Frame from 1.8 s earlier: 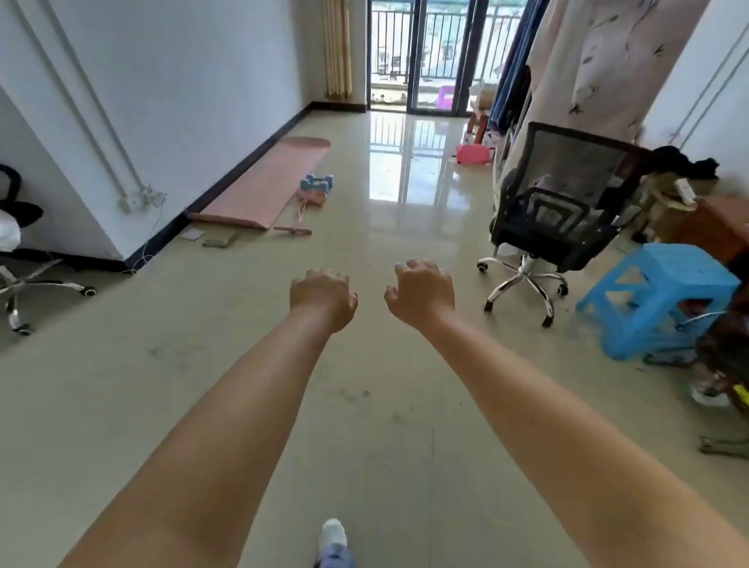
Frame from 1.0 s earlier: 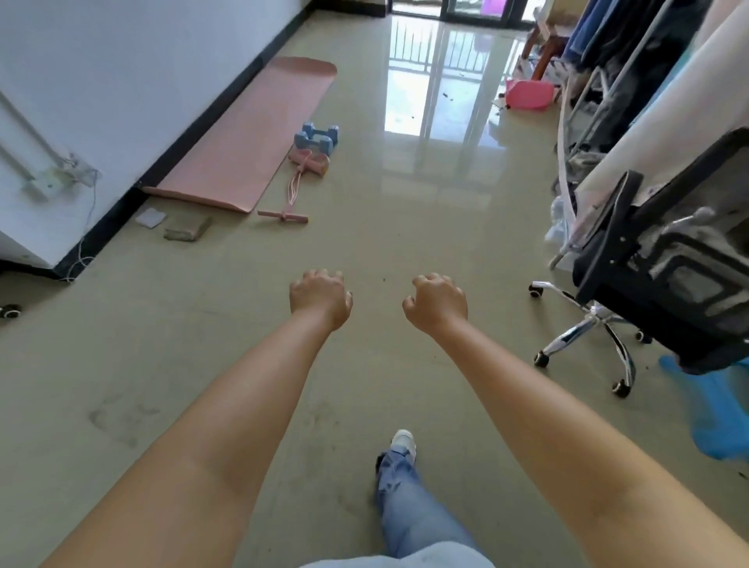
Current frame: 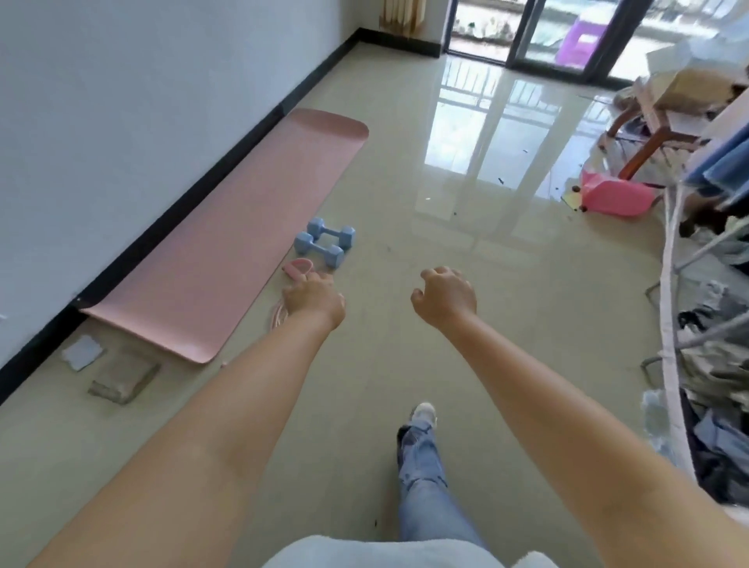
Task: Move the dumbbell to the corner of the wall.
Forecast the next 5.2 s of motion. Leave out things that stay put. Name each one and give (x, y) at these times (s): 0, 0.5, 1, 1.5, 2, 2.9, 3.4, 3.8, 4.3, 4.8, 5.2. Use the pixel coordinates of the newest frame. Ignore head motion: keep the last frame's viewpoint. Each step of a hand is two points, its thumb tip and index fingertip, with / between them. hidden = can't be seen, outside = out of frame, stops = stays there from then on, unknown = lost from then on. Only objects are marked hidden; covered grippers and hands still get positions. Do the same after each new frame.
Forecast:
light blue dumbbell: (318, 249) (318, 249) (318, 249) (318, 249) (318, 252) (331, 208) (369, 121) (400, 79) (405, 35) outside outside
light blue dumbbell: (331, 232) (331, 232) (331, 232) (331, 232) (330, 233) (358, 189) (404, 112) (440, 85) (444, 41) outside outside
left hand: (335, 291)/(319, 277) (329, 156)/(317, 162) (307, 125)/(299, 135) (322, 203)/(321, 212) (319, 247)/(318, 250) (333, 210)/(333, 204) (369, 125)/(368, 117) (401, 82)/(397, 81) (406, 36)/(400, 40) outside outside
right hand: (419, 288)/(426, 277) (392, 125)/(392, 125) (348, 102)/(346, 107) (340, 183)/(339, 186) (325, 235)/(327, 235) (353, 194)/(353, 188) (398, 114)/(398, 107) (438, 81)/(437, 82) (440, 38)/(439, 37) outside outside

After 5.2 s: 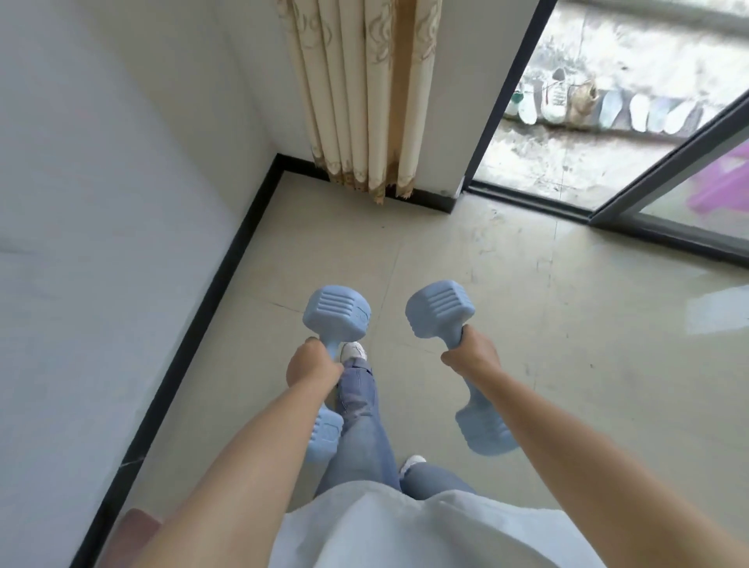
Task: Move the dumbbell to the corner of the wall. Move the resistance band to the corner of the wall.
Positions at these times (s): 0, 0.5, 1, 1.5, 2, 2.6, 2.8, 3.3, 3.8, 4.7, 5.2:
light blue dumbbell: (328, 361) (332, 211) (364, 241) (380, 255) (379, 258) (396, 247) (411, 240) (417, 238) (430, 242) (430, 242) hidden
light blue dumbbell: (463, 365) (469, 218) (451, 239) (434, 241) (424, 215) (422, 212) (422, 212) (422, 212) (422, 212) hidden hidden
left hand: (334, 364)/(320, 359) (339, 210)/(340, 208) (367, 236)/(371, 238) (380, 251)/(384, 252) (380, 253)/(386, 254) (396, 243)/(400, 244) (412, 237)/(416, 236) (418, 237)/(422, 234) (402, 225)/(404, 213) (218, 326)/(177, 327) outside
right hand: (456, 358)/(460, 352) (460, 220)/(464, 209) (445, 240)/(445, 236) (429, 241)/(428, 239) (419, 217)/(415, 211) (441, 226)/(440, 222) (454, 234)/(454, 233) (454, 245)/(452, 245) (448, 214)/(449, 212) (228, 270)/(201, 248) outside

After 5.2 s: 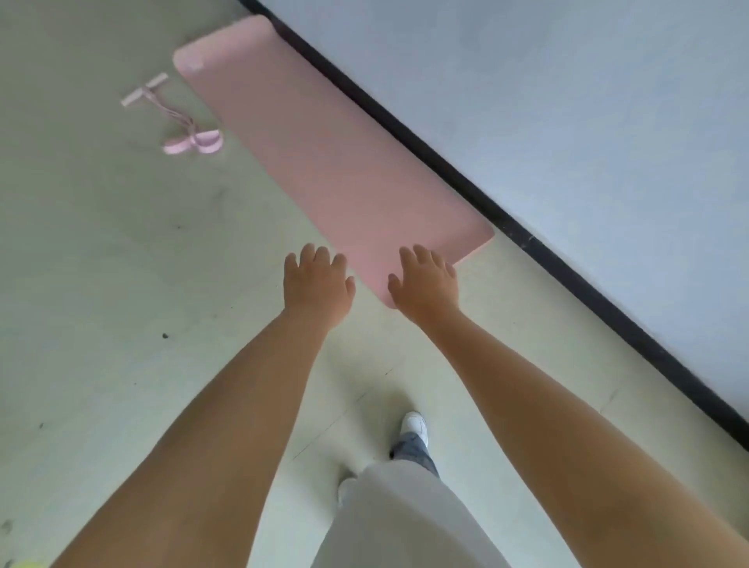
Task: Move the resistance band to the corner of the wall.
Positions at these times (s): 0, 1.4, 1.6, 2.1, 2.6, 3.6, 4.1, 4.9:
pink pedal resistance band: (176, 116) (176, 116) (176, 116) (176, 116) (176, 116) (174, 115) (163, 107) (76, 34)
left hand: (346, 274)/(332, 262) (19, 5)/(17, 16) outside outside (108, 71)/(114, 72) (140, 108)/(144, 104) (121, 103)/(128, 96) (74, 1)/(89, 12)
right hand: (392, 271)/(403, 248) (86, 4)/(100, 9) outside outside/(97, 5) (128, 91)/(139, 97) (180, 134)/(191, 130) (170, 124)/(180, 122) (25, 56)/(40, 63)

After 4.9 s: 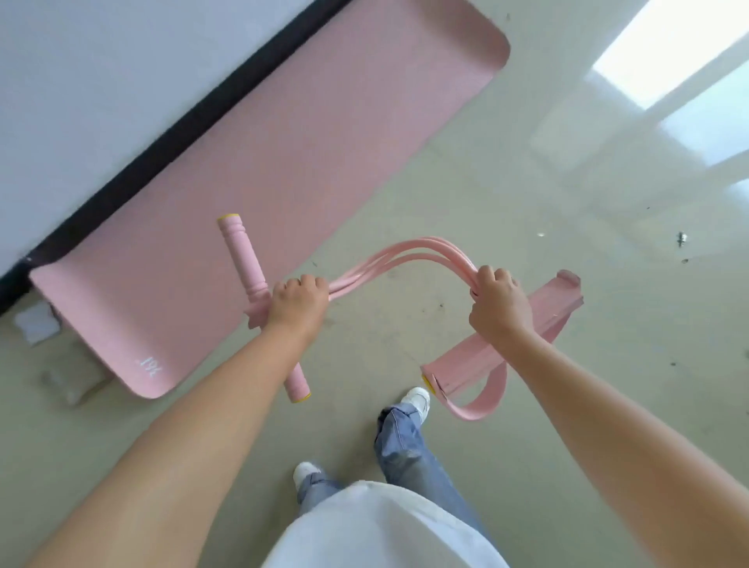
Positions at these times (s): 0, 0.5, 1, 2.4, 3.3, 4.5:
pink pedal resistance band: (404, 251) outside outside outside outside outside
left hand: (303, 298)/(313, 281) (536, 13)/(536, 2) outside outside outside outside
right hand: (484, 298)/(482, 282) outside outside outside outside outside

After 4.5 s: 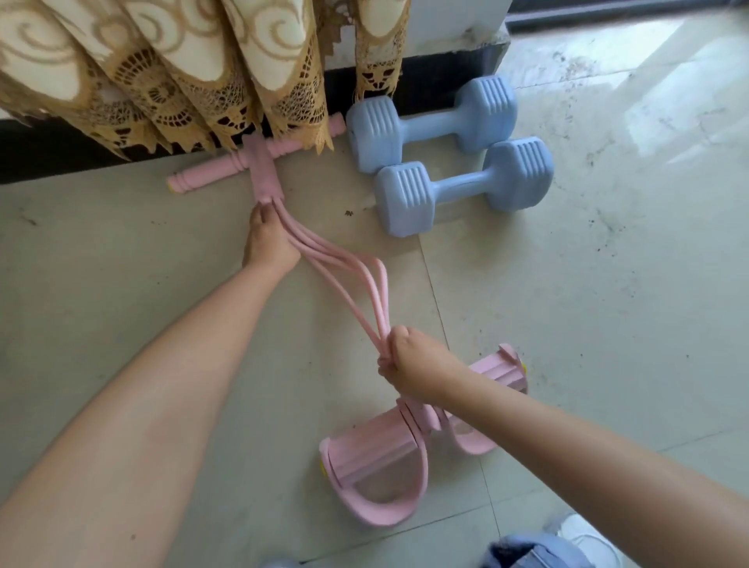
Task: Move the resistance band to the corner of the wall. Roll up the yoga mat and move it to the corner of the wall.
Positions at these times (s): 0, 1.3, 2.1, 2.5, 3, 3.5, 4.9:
pink pedal resistance band: (357, 281) (331, 239) (302, 194) (301, 196) (275, 214) stops
left hand: (280, 239)/(266, 202) (255, 406)/(278, 362) (195, 252)/(203, 227) (231, 289)/(237, 275) (241, 292)/(245, 279) (219, 245)/(220, 214) unknown
right hand: (381, 358)/(391, 350) (432, 381)/(413, 355) (326, 237)/(320, 231) (321, 256)/(323, 261) (347, 257)/(311, 224) (349, 260)/(345, 197) unknown

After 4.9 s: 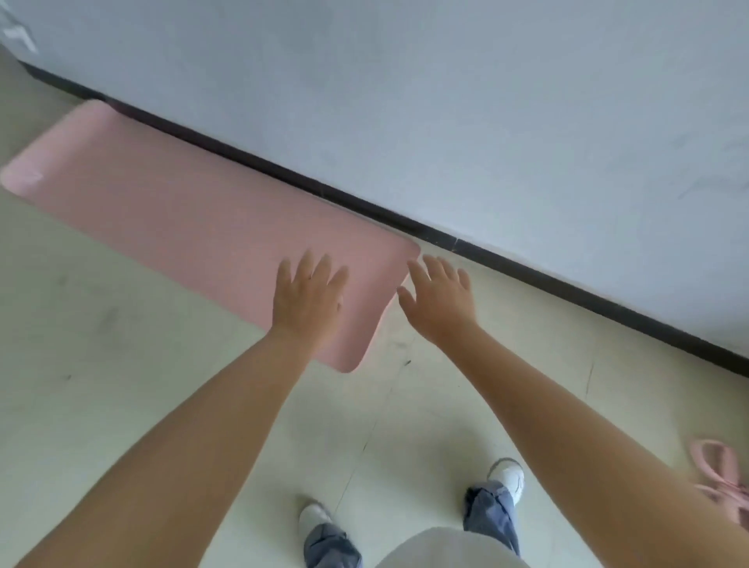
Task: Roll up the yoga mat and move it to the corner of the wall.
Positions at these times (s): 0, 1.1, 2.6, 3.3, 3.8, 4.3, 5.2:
pink yoga mat: (211, 225) (211, 225) (293, 273) (305, 278) (309, 272) (308, 279) (294, 269)
left hand: (335, 287)/(343, 255) (235, 231)/(244, 220) (311, 298)/(318, 290) (314, 287)/(311, 288) (304, 282)/(306, 280) (315, 285)/(315, 273) (275, 269)/(286, 263)
right hand: (400, 284)/(408, 254) (320, 276)/(338, 276) (349, 337)/(358, 335) (295, 329)/(293, 324) (298, 321)/(321, 328) (282, 307)/(298, 309) (268, 298)/(280, 293)

